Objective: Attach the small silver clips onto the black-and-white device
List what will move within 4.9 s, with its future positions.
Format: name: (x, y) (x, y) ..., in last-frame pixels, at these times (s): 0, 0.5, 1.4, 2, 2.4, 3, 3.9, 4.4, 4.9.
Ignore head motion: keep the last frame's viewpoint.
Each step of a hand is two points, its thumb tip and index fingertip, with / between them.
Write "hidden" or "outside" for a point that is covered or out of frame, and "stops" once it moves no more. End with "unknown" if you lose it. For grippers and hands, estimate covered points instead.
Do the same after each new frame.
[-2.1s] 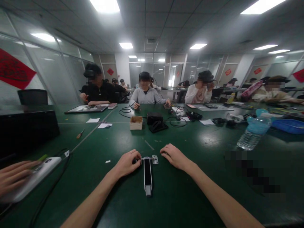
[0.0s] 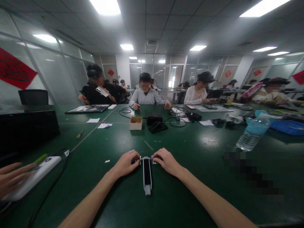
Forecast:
left hand: (139, 161)/(140, 160) (139, 161)/(140, 160) (139, 161)/(140, 161) (139, 161)/(140, 161) (139, 160)/(140, 161) (138, 160)/(139, 160) (147, 160)/(149, 159) (140, 158)/(140, 157) (139, 160)/(139, 160)
right hand: (154, 159)/(153, 159) (153, 157)/(153, 158) (156, 156)/(153, 157) (160, 158)/(153, 158) (160, 157)/(153, 159) (169, 149)/(163, 148) (148, 160)/(146, 160) (153, 157)/(152, 157) (154, 160)/(153, 160)

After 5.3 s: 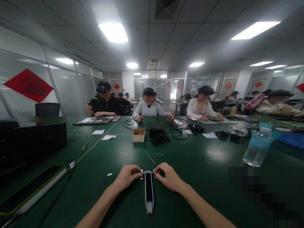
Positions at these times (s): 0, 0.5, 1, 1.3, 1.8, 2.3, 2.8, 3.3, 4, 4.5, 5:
black-and-white device: (149, 191) (149, 191) (149, 191) (149, 191) (149, 191) (149, 191) (149, 191) (149, 191) (149, 191) (151, 190) (202, 153)
small silver clip: (142, 174) (142, 175) (142, 174) (142, 174) (142, 175) (142, 175) (142, 174) (140, 176) (140, 176) (140, 176) (192, 150)
left hand: (142, 174)/(142, 174) (143, 175)/(142, 174) (142, 175)/(142, 174) (143, 174)/(143, 175) (142, 176)/(142, 174) (142, 176)/(141, 174) (142, 175)/(141, 174) (140, 169)/(140, 173) (138, 167)/(140, 170) (132, 166)/(135, 167) (137, 169)/(136, 159)
right hand: (157, 174)/(155, 174) (157, 174)/(155, 174) (156, 174)/(155, 174) (156, 174)/(156, 174) (157, 174)/(156, 174) (157, 174)/(155, 174) (157, 174)/(155, 174) (157, 174)/(156, 174) (161, 169)/(160, 168) (149, 182)/(151, 172) (200, 153)/(203, 152)

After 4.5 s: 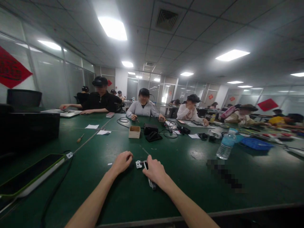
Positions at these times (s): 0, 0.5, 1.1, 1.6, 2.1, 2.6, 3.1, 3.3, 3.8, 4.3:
black-and-white device: (149, 175) (189, 148) (193, 148) hidden hidden hidden hidden hidden (194, 147) (196, 149)
small silver clip: (139, 165) (181, 145) (187, 145) stops
right hand: (146, 169)/(148, 162) (187, 148)/(189, 147) (193, 146)/(195, 146) (188, 144)/(187, 143) (187, 143)/(186, 144) (187, 143)/(186, 144) (188, 144)/(186, 143) (188, 143)/(186, 144) (193, 141)/(190, 139) (196, 144)/(194, 143)

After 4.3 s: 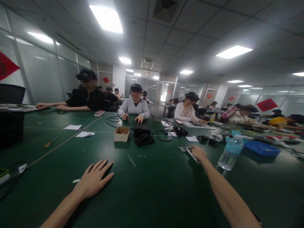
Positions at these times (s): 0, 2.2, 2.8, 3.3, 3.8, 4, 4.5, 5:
right hand: (193, 150)/(191, 148) (197, 151)/(196, 152) (189, 154)/(191, 155) (189, 152)/(192, 153) (191, 155)/(194, 152) (192, 155)/(194, 150) (191, 152)/(193, 156) (197, 150)/(197, 157)

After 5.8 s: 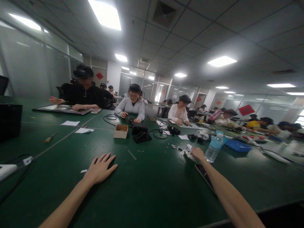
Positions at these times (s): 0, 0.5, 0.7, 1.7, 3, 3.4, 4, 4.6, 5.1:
black-and-white device: (189, 151) (190, 152) (190, 147) (126, 181) stops
left hand: (117, 165)/(115, 155) (117, 164)/(115, 155) (117, 164)/(115, 155) (120, 168)/(121, 169) (120, 168)/(122, 167) (121, 166)/(123, 167) stops

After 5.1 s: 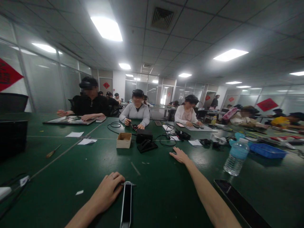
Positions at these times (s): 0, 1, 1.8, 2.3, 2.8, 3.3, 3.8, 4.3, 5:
right hand: (170, 153)/(173, 148) (164, 167)/(165, 160) (159, 172)/(157, 165) (179, 170)/(177, 171) (177, 172)/(178, 173) (166, 170)/(165, 172) (149, 178)/(146, 179) (139, 180)/(134, 179) (137, 185)/(133, 184)

